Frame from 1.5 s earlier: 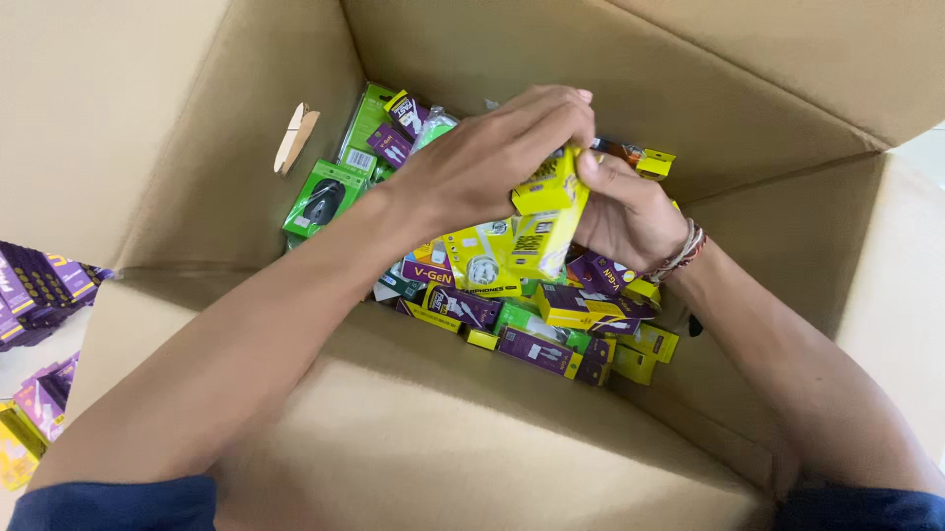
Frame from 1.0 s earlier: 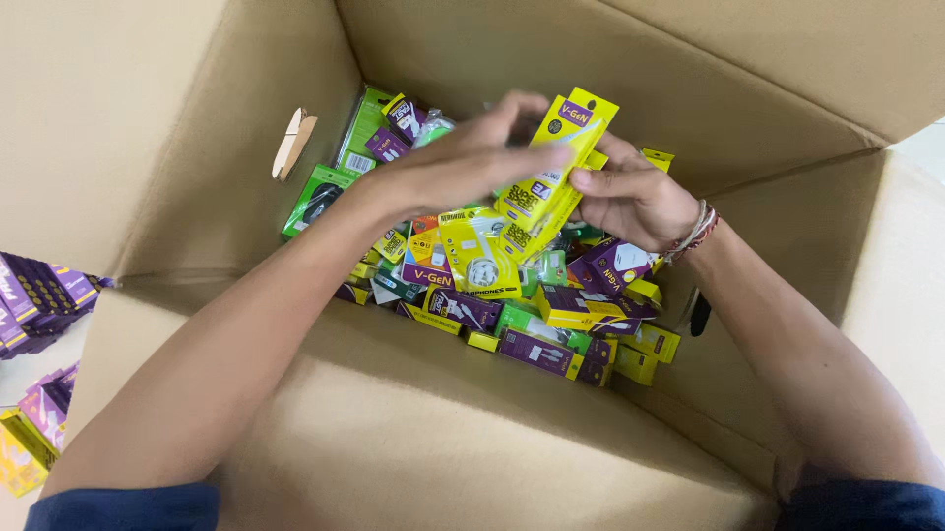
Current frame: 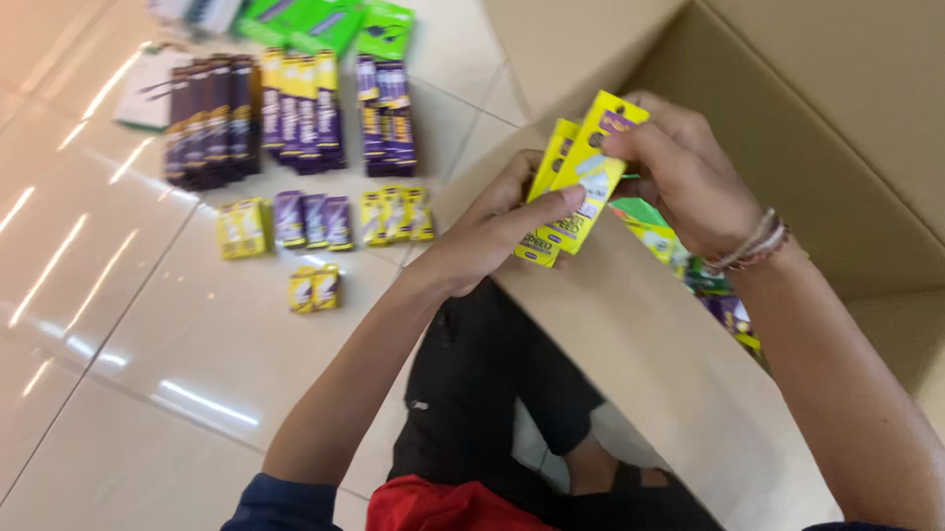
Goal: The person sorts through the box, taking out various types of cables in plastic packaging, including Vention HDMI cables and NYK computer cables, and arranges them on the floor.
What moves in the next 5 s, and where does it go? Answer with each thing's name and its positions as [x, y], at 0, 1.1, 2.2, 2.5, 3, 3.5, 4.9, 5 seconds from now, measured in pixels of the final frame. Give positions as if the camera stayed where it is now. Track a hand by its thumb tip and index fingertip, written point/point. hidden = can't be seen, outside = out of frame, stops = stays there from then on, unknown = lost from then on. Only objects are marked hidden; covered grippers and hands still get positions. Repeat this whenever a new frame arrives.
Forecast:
yellow V-Gen cable box: [591, 170] [369, 272] [294, 251] [245, 239] [217, 235] [226, 232] stops
yellow V-Gen cable box: [546, 195] [327, 282] [188, 238] [181, 236] [180, 236] [194, 232] [203, 229] [203, 230]
left hand: [580, 195]/[578, 176] [347, 283]/[342, 267] [216, 246]/[172, 229] [201, 246]/[176, 230] [212, 248]/[197, 227] [251, 281]/[221, 232] [256, 270]/[221, 232] [257, 270]/[222, 232]
right hand: [609, 142]/[595, 130] [359, 270]/[364, 247] [288, 264]/[302, 229] [241, 253]/[246, 206] [225, 249]/[207, 210] [272, 278]/[250, 206] [285, 269]/[261, 208] [284, 270]/[263, 208]

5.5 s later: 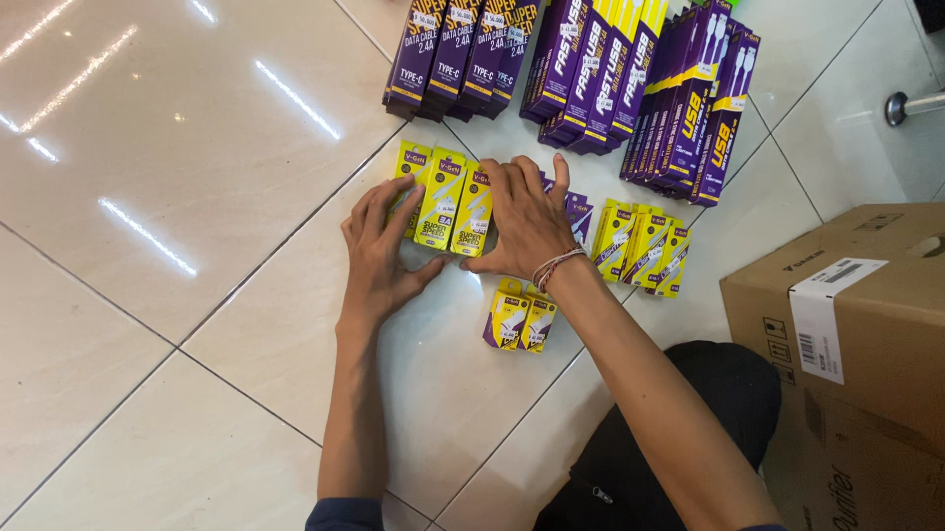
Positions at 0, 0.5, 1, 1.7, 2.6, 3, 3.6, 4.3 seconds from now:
left hand: [443, 258]/[422, 190] [446, 259]/[424, 189] [442, 256]/[422, 187] [434, 254]/[415, 183] [486, 341]/[488, 371] [710, 415]/[722, 418] outside [820, 372]/[803, 361]
right hand: [465, 261]/[482, 165] [468, 266]/[484, 164] [475, 265]/[489, 168] [469, 264]/[487, 162] [552, 308]/[553, 308] [752, 396]/[732, 369] outside outside

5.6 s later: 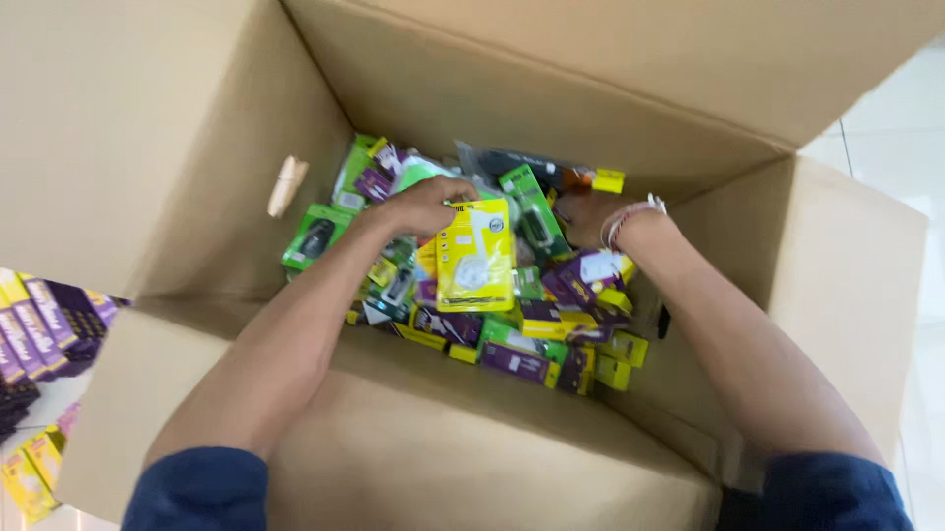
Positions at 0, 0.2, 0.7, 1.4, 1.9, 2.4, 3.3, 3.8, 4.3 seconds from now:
yellow cable box with purple stripe: hidden hidden hidden hidden [583, 191] [527, 179] [506, 170] [523, 171] [418, 230]
yellow V-Gen cable box: hidden hidden hidden hidden hidden hidden [569, 193] [542, 215] [473, 251]
yellow earphone pouch: [475, 257] [477, 275] [461, 279] stops
clear bag with dark and orange tool: [529, 170] [529, 170] [519, 192] [491, 186] [491, 186] hidden hidden hidden hidden
slim green accessory box: [533, 211] [536, 207] hidden hidden hidden [537, 241] [537, 241] hidden hidden
left hand: [448, 220]/[488, 207] [492, 238]/[523, 213] [524, 238]/[529, 207] [579, 228]/[570, 199] [595, 192]/[598, 173] [537, 201]/[545, 179] [532, 177]/[521, 160] [558, 187]/[551, 161] [466, 236]/[443, 190]
right hand: [571, 231]/[566, 222] [575, 214]/[570, 206] [605, 201]/[626, 208] [587, 204]/[607, 207] [596, 206]/[617, 221] [596, 198]/[615, 207] [581, 182]/[580, 178] [567, 174]/[560, 165] [478, 195]/[483, 172]

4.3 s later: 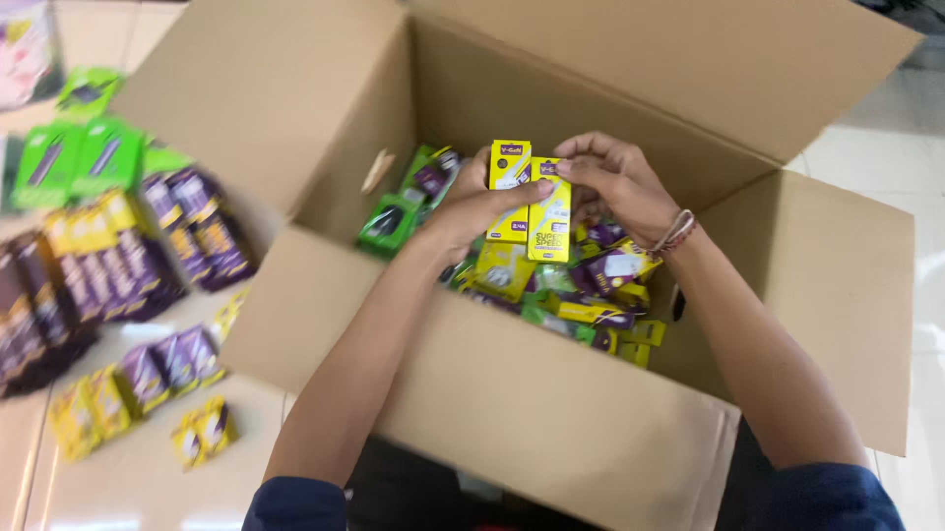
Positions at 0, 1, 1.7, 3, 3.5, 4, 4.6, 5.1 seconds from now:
yellow cable box with purple stripe: [509, 190] [46, 416] [192, 403] [259, 373] [239, 337] stops
yellow V-Gen cable box: [549, 209] [82, 440] [161, 448] [233, 402] [213, 359] [205, 378] [89, 462] [39, 457]
left hand: [559, 186]/[531, 163] [79, 423]/[65, 396] [154, 439]/[169, 395] [244, 384]/[234, 379] [240, 345]/[214, 349] [199, 366]/[198, 355] [99, 464]/[81, 459] [58, 461]/[35, 466]
right hand: [560, 167]/[560, 155] [94, 396]/[85, 386] [194, 409]/[199, 403] [266, 395]/[270, 359] [273, 354]/[268, 337] [232, 386]/[235, 372] [142, 462]/[134, 443] [123, 463]/[98, 453]

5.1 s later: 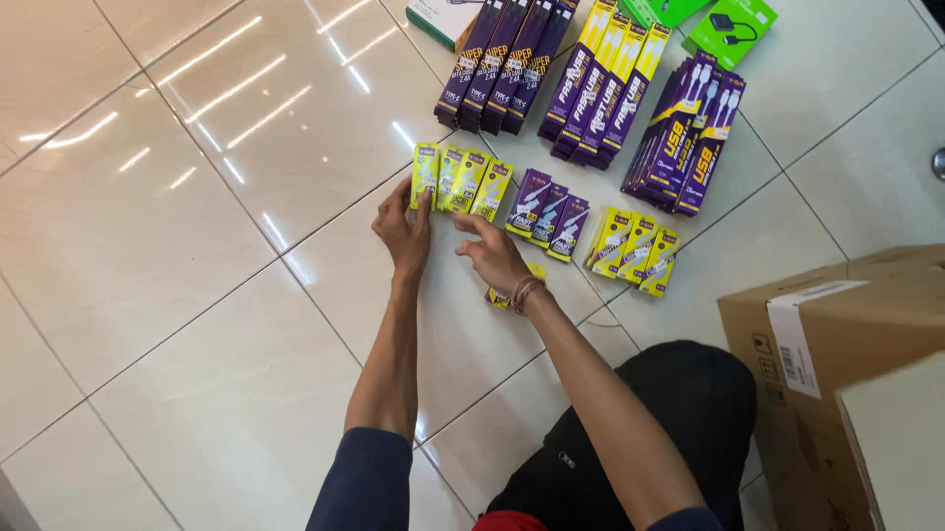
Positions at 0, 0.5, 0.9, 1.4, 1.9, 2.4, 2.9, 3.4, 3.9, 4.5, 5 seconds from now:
yellow V-Gen cable box: [425, 176] [447, 178] [448, 177] [447, 180] [447, 180] [447, 180] [447, 180] [447, 180] hidden hidden hidden
yellow earphone pouch: hidden hidden hidden hidden hidden hidden hidden [843, 447] outside outside outside
left hand: [427, 190]/[411, 175] [431, 194]/[427, 183] [430, 198]/[430, 191] [441, 192]/[430, 196] [470, 261]/[489, 277] [711, 290]/[708, 310] outside [877, 444]/[903, 434] outside outside outside
right hand: [466, 245]/[454, 215] [466, 227]/[468, 198] [465, 228]/[467, 202] [491, 234]/[490, 209] [507, 261]/[509, 249] [716, 355]/[704, 333] outside outside outside outside outside

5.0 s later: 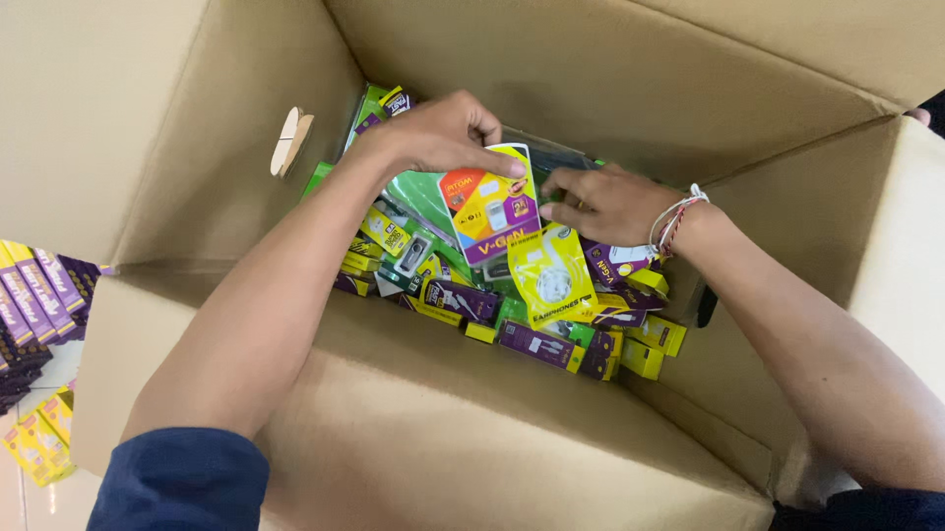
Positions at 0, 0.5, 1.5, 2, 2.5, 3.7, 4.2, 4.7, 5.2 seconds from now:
yellow earphone pouch: [552, 276] [552, 276] [552, 276] [552, 276] [552, 276] [556, 313] [509, 224] [509, 233] [529, 208]
colorful V-Gen memory card pack: [492, 205] [529, 187] [597, 169] [597, 142] [597, 142] hidden hidden hidden hidden
purple and yellow travel charger box: [623, 260] [623, 260] [623, 260] [632, 251] [631, 249] [615, 262] [620, 230] [605, 208] [624, 225]
clear bag with dark and orange tool: [558, 159] [558, 159] [558, 159] [558, 159] [551, 140] [520, 120] stops
large green blister pack: [419, 196] [419, 196] [431, 161] [436, 165] [429, 165] stops
left hand: [521, 172]/[479, 169] [508, 177]/[502, 159] [487, 206]/[506, 172] [485, 214]/[493, 188] [507, 196]/[529, 150] [541, 278]/[531, 249] [512, 177]/[527, 172] [517, 201]/[511, 203] [534, 176]/[531, 184]
right hand: [544, 211]/[548, 203] [580, 183]/[572, 186] [629, 163]/[641, 193] [616, 193]/[630, 211] [612, 187]/[632, 219] [612, 240]/[629, 242] [625, 212]/[650, 218] [590, 187]/[580, 178] [565, 180]/[566, 186]

